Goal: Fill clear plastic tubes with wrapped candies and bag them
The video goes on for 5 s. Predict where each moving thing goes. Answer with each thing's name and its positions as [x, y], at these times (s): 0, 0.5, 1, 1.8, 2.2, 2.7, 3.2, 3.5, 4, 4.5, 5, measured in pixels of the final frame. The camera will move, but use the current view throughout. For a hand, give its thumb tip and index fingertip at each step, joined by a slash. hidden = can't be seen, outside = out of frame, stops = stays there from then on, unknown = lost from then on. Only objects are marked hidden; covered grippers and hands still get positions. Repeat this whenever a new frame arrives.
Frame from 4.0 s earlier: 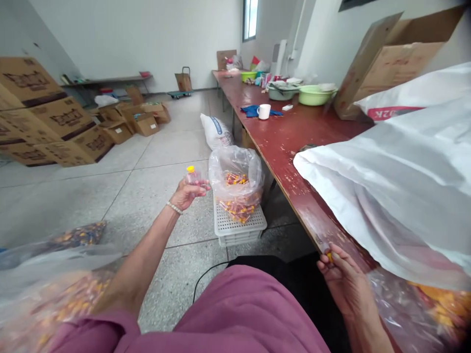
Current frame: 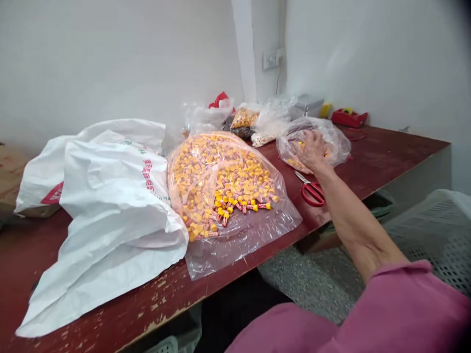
bunch of clear plastic tubes: hidden hidden outside [200, 313] [187, 304] [192, 298] [203, 302] [205, 301] [202, 305] [201, 299] [194, 304]
pink candy with yellow cap: hidden hidden hidden [202, 297] [199, 288] [202, 282] [214, 290] [216, 284] [211, 289] [210, 283] [202, 286]
pink candy with yellow cap: hidden hidden hidden hidden hidden hidden [198, 280] [206, 287] [200, 293] [199, 289] [193, 292]
pink candy with yellow cap: hidden hidden hidden hidden hidden hidden hidden hidden [222, 229] [207, 260] [195, 303]
right hand: [293, 144]/[297, 137] [249, 207]/[245, 208] [241, 210]/[240, 209] [201, 294]/[197, 280] [211, 267]/[205, 268] [231, 215]/[232, 211] [194, 289]/[199, 274] [203, 258]/[201, 260] [218, 226]/[219, 223] [206, 260]/[205, 253] [203, 309]/[197, 303]

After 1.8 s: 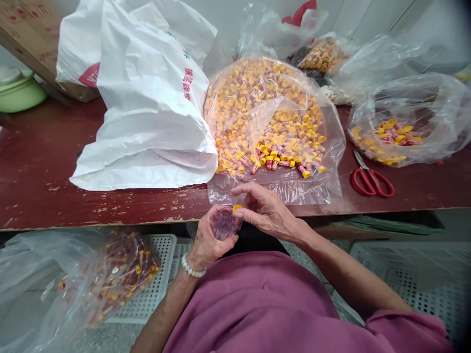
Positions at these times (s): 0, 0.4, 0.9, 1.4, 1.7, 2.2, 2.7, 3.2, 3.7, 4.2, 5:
bunch of clear plastic tubes: [224, 223] [213, 212] [217, 210] [228, 217] [228, 217] [223, 219] [225, 215] [218, 215] [216, 212] [224, 212] [220, 213]
pink candy with yellow cap: [237, 211] [225, 206] [229, 203] [240, 213] [241, 210] [234, 211] [235, 206] [228, 205] [226, 203] [238, 204] [230, 203]
pink candy with yellow cap: hidden hidden hidden [235, 197] [232, 208] [224, 210] [224, 206] [220, 207] [214, 205] [217, 204] [220, 204]
pink candy with yellow cap: hidden hidden hidden hidden hidden [255, 170] [245, 186] [227, 213] [222, 211] [225, 211] [229, 211]
pink candy with yellow cap: hidden hidden hidden hidden hidden hidden hidden hidden hidden [229, 203] [218, 214]
pink candy with yellow cap: hidden hidden hidden hidden hidden hidden hidden hidden hidden [247, 171] [237, 193]
left hand: [240, 237]/[231, 213] [229, 225]/[217, 205] [234, 219]/[223, 201] [240, 226]/[235, 207] [238, 226]/[235, 208] [236, 229]/[230, 212] [239, 226]/[230, 207] [235, 226]/[227, 210] [231, 224]/[222, 208] [239, 221]/[233, 207] [232, 223]/[225, 209]
right hand: [238, 208]/[234, 197] [246, 193]/[238, 192] [268, 161]/[270, 158] [230, 202]/[236, 193] [247, 181]/[241, 182] [254, 165]/[254, 164] [245, 185]/[243, 180] [234, 220]/[228, 214] [247, 163]/[250, 159] [229, 207]/[230, 198] [250, 171]/[248, 166]

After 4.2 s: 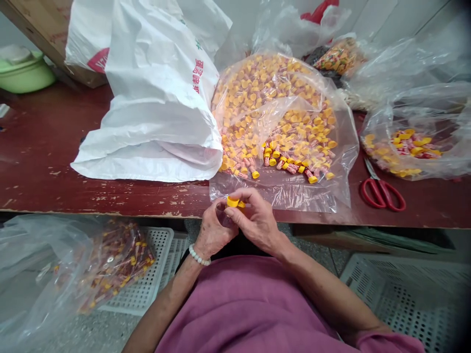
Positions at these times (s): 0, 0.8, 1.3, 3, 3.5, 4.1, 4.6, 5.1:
bunch of clear plastic tubes: [225, 212] [220, 213] [231, 220] hidden hidden hidden hidden hidden
pink candy with yellow cap: [232, 204] [219, 214] [235, 225] hidden hidden hidden hidden hidden
pink candy with yellow cap: [254, 172] [241, 194] [231, 211] hidden hidden hidden hidden hidden
left hand: [240, 222]/[234, 208] [232, 224]/[226, 209] [233, 230]/[236, 217] unknown
right hand: [231, 208]/[233, 198] [255, 171]/[254, 166] [238, 212]/[227, 198] [190, 233]/[180, 220] [190, 144]/[182, 139] [185, 146]/[188, 130] [181, 160]/[184, 157] [189, 158]/[184, 153]

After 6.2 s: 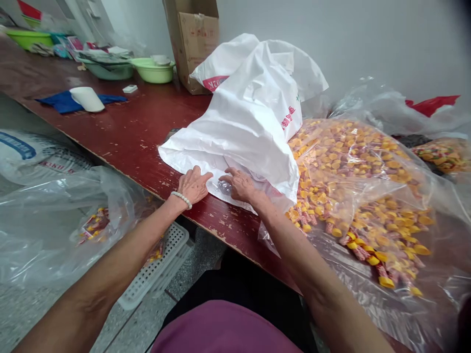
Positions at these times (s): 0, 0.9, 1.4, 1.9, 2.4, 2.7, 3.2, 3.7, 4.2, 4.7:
bunch of clear plastic tubes: [225, 186] [243, 188] [237, 194] [235, 193] [235, 198] [241, 204] [241, 210] [246, 221] [253, 228] [276, 254]
left hand: [204, 183]/[209, 178] [224, 190]/[224, 177] [233, 209]/[243, 182] [247, 199]/[240, 186] [246, 208]/[243, 195] [248, 211]/[247, 198] [258, 226]/[251, 200] [265, 239]/[257, 211] [270, 247]/[263, 220] [294, 280]/[286, 244]
right hand: [232, 190]/[220, 181] [232, 194]/[236, 185] [227, 203]/[237, 180] [232, 196]/[236, 183] [265, 187]/[259, 185] [254, 192]/[252, 187] [319, 237]/[311, 226] [331, 241]/[338, 229] [319, 236]/[315, 228] [335, 249]/[335, 239]

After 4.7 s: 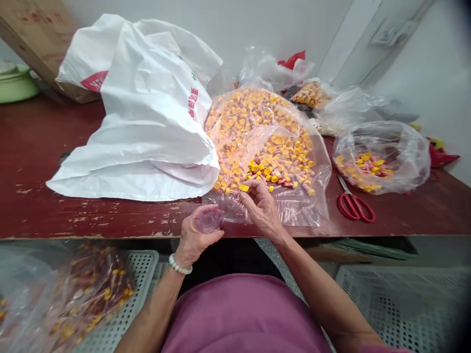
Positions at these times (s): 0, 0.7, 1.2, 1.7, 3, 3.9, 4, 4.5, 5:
bunch of clear plastic tubes: [208, 221] [213, 224] [212, 221] [217, 221] [219, 220] [221, 221] [223, 224] [222, 228] [220, 226]
pink candy with yellow cap: [244, 189] [223, 214] [223, 213] [229, 210] [229, 209] [231, 211] [234, 214] hidden hidden
pink candy with yellow cap: hidden hidden [257, 186] [229, 218] [232, 218] [233, 221] [237, 223] [236, 227] [233, 226]
pink candy with yellow cap: hidden hidden hidden hidden [221, 219] [225, 223] stops
pink candy with yellow cap: hidden hidden hidden hidden hidden [245, 199] [237, 207] [223, 219] [222, 217]
left hand: [225, 231]/[216, 208] [230, 241]/[223, 214] [230, 236]/[222, 211] [234, 235]/[227, 212] [233, 231]/[227, 212] [228, 231]/[228, 211] [229, 232]/[232, 212] [230, 235]/[232, 216] [221, 236]/[227, 214]
right hand: [243, 192]/[243, 185] [223, 235]/[222, 214] [264, 191]/[260, 189] [231, 234]/[229, 210] [223, 227]/[220, 219] [249, 201]/[245, 194] [239, 211]/[230, 207] [239, 221]/[224, 219] [237, 209]/[230, 209]

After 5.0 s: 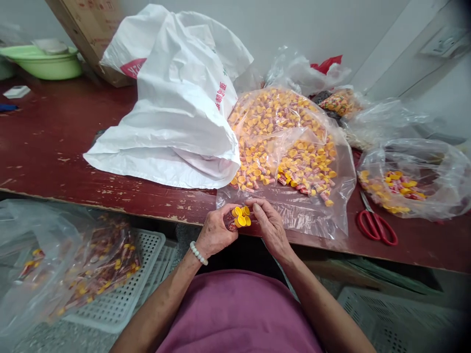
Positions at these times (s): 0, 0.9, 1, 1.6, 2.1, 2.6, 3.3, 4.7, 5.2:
bunch of clear plastic tubes: [234, 220] [223, 212] [221, 211] outside outside [60, 287] [120, 249] [283, 202] hidden
pink candy with yellow cap: [237, 212] [221, 206] [220, 206] outside outside [65, 279] [133, 241] [286, 200] [413, 170]
left hand: [233, 229]/[242, 209] [235, 224]/[225, 205] [230, 220]/[226, 206] outside [9, 335]/[4, 324] [47, 295]/[62, 279] [132, 252]/[135, 236] [287, 204]/[288, 192] unknown
right hand: [255, 206]/[247, 204] [223, 212]/[229, 195] [225, 210]/[231, 195] [11, 254]/[44, 242] [4, 276]/outside [67, 257]/[43, 276] [151, 233]/[159, 239] [295, 189]/[285, 190] [436, 161]/[426, 161]

